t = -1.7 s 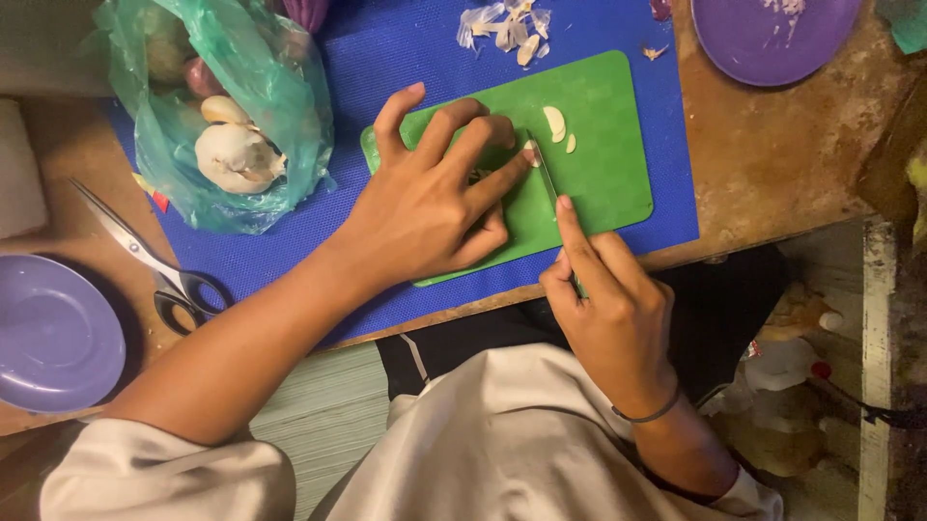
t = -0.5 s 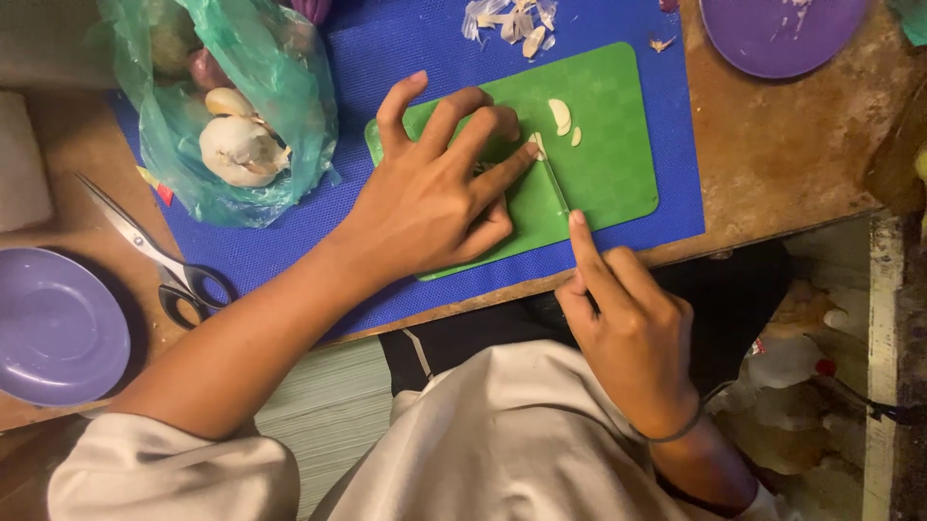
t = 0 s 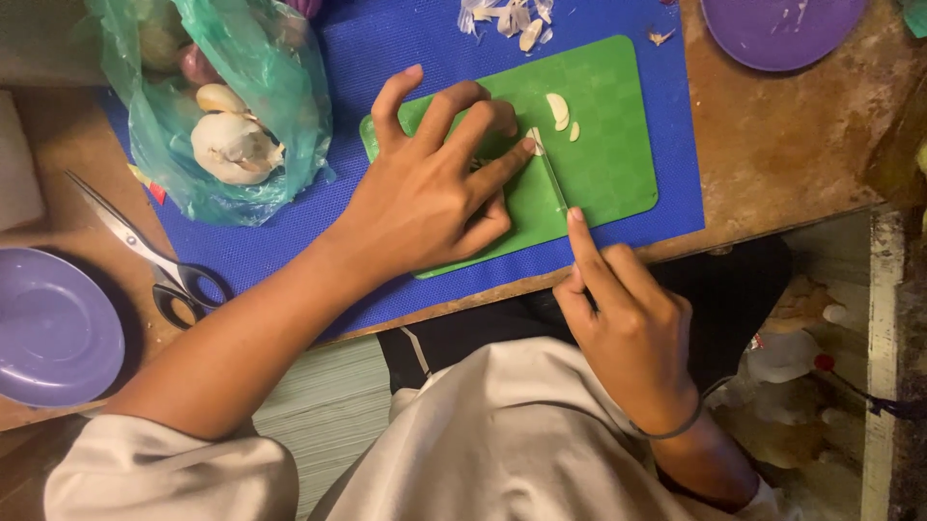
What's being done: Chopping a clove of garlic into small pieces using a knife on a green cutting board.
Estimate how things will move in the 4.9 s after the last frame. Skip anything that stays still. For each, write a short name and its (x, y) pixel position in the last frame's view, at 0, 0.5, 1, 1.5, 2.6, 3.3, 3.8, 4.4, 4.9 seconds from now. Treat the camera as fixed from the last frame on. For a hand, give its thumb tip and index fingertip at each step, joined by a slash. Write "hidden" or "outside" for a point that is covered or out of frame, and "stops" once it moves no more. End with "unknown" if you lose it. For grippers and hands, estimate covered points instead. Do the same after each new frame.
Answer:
small knife with green handle: (568, 213) (568, 209) (559, 208) (557, 195) (571, 216) (560, 209) (553, 217) (617, 202) (598, 181)
garlic slice: (533, 142) (535, 141) (532, 140) (532, 139) (535, 139) (523, 143) (492, 163) hidden hidden
left hand: (502, 187)/(527, 144) (503, 189)/(525, 145) (501, 186)/(522, 148) (501, 186)/(521, 147) (497, 183)/(522, 146) (452, 142)/(474, 106) (467, 156)/(491, 106) (483, 157)/(507, 109) (487, 168)/(510, 103)
right hand: (594, 262)/(572, 216) (592, 251)/(571, 204) (586, 252)/(561, 208) (582, 234)/(555, 189) (603, 262)/(575, 220) (588, 244)/(564, 201) (582, 254)/(553, 210) (637, 236)/(620, 184) (616, 215)/(595, 165)

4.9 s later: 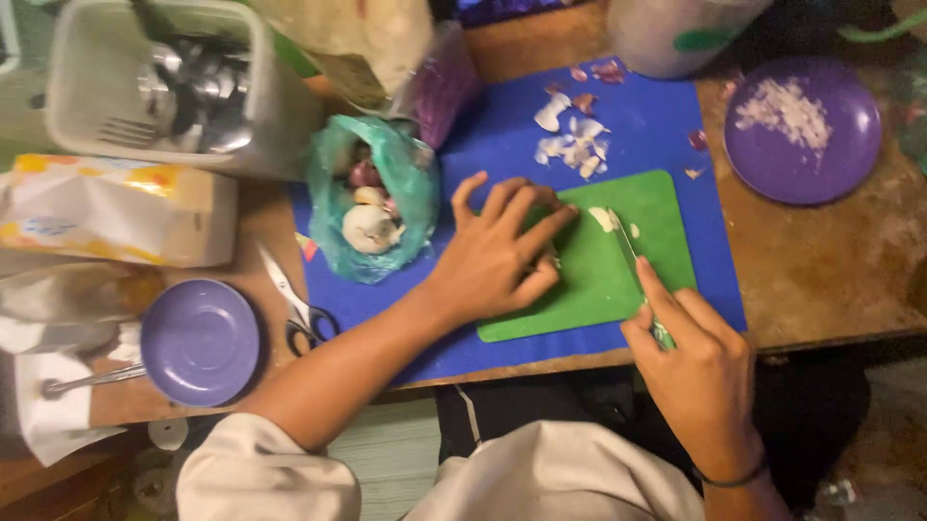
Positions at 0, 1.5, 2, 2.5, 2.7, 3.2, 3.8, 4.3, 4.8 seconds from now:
small knife with green handle: (639, 275) (639, 292) (634, 305) (628, 293) (621, 288) (611, 279) (607, 278) (598, 266) (610, 291)
garlic slice: (600, 219) (586, 235) stops
left hand: (548, 257)/(569, 211) (554, 268)/(567, 231) (557, 272)/(566, 241) (551, 266)/(569, 231) (554, 275)/(572, 243) stops
right hand: (655, 304)/(636, 261) (660, 322)/(641, 278) (658, 334)/(635, 292) (648, 321)/(630, 278) (638, 316)/(618, 272) (631, 312)/(610, 270) (625, 314)/(606, 272) (617, 301)/(597, 260) (632, 330)/(610, 286)

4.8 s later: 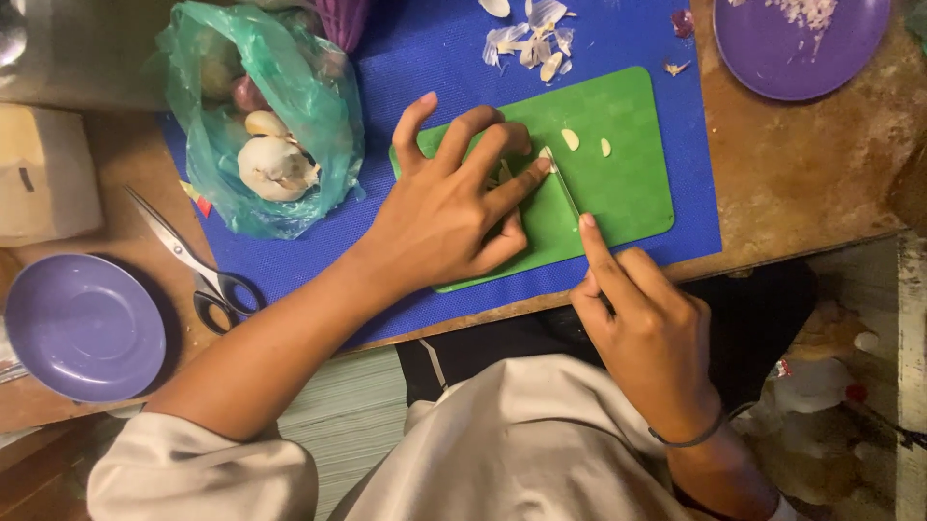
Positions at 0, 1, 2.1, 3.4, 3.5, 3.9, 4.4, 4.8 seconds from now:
small knife with green handle: (581, 224) (575, 216) (576, 216) (572, 218) (573, 220) (578, 229) (584, 246) (569, 249)
garlic slice: (546, 159) (544, 159) (542, 158) (538, 156) (538, 155) (545, 164) (546, 189) (517, 196)
left hand: (518, 209)/(542, 163) (519, 206)/(539, 165) (519, 205)/(538, 166) (513, 198)/(531, 164) (510, 195)/(521, 164) (510, 198)/(531, 151) (506, 199)/(534, 161) (498, 210)/(513, 174)
right hand: (605, 267)/(581, 220) (601, 258)/(575, 215) (607, 257)/(579, 216) (598, 262)/(573, 214) (601, 271)/(578, 222) (613, 278)/(583, 232) (632, 280)/(587, 248) (613, 280)/(568, 247)

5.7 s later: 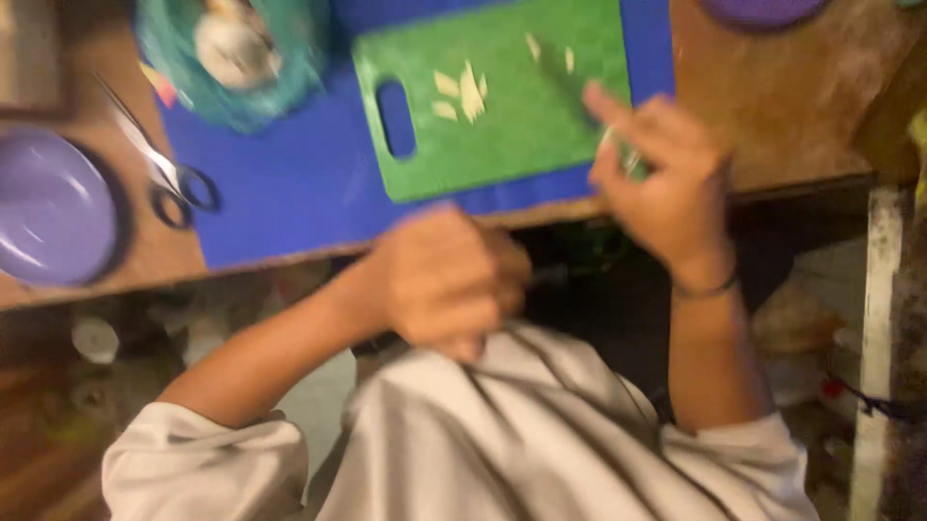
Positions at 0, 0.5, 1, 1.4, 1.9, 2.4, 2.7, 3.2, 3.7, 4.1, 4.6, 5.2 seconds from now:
small knife with green handle: (587, 109) (616, 92) (647, 75) (673, 60) (662, 42) (647, 50) (631, 67) (601, 88) (572, 125) (556, 126) (566, 121) (580, 115)
small garlic slice: (533, 48) (533, 48) (533, 48) (533, 48) (533, 48) (533, 48) (527, 47) (529, 44) (529, 51) (530, 54) (552, 52) (553, 56)
left hand: (478, 364)/(513, 308) (506, 313)/(502, 305) (481, 222)/(479, 214) (520, 231)/(523, 224) (508, 303)/(513, 299) (536, 112)/(532, 104) (524, 79)/(542, 11) (511, 81)/(522, 29) (498, 85)/(517, 52) (502, 93)/(516, 54) (500, 94)/(528, 52) (505, 293)/(537, 269)

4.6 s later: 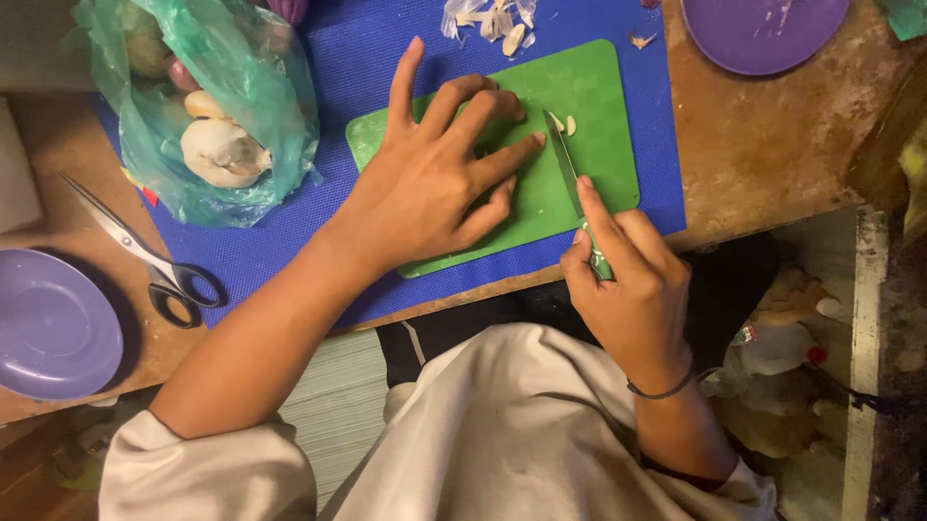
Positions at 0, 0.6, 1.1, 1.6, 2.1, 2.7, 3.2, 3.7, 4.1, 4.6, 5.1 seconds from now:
small knife with green handle: (577, 195) (594, 198) (618, 226) (615, 207) (604, 220) (595, 194) (622, 175) (615, 210) (577, 221) (574, 191) (571, 197)
small garlic slice: (556, 123) (557, 128) (557, 128) (557, 128) (557, 128) (557, 128) (550, 144) (543, 160) (538, 173) (545, 139) (544, 142)
left hand: (512, 182)/(536, 137) (558, 445)/(586, 415) outside outside (514, 170)/(539, 127) (509, 177)/(539, 127) (491, 213)/(508, 171) (481, 212)/(463, 207) (502, 207)/(532, 165) (510, 185)/(541, 141) (511, 187)/(539, 142)
right hand: (594, 229)/(581, 182) (616, 231)/(600, 183) (650, 249)/(622, 214) (634, 233)/(619, 189) (624, 252)/(608, 206) (613, 225)/(596, 173) (616, 198)/(612, 135) (606, 209)/(644, 248) (599, 253)/(578, 207) (596, 226)/(576, 178) (592, 232)/(572, 185)

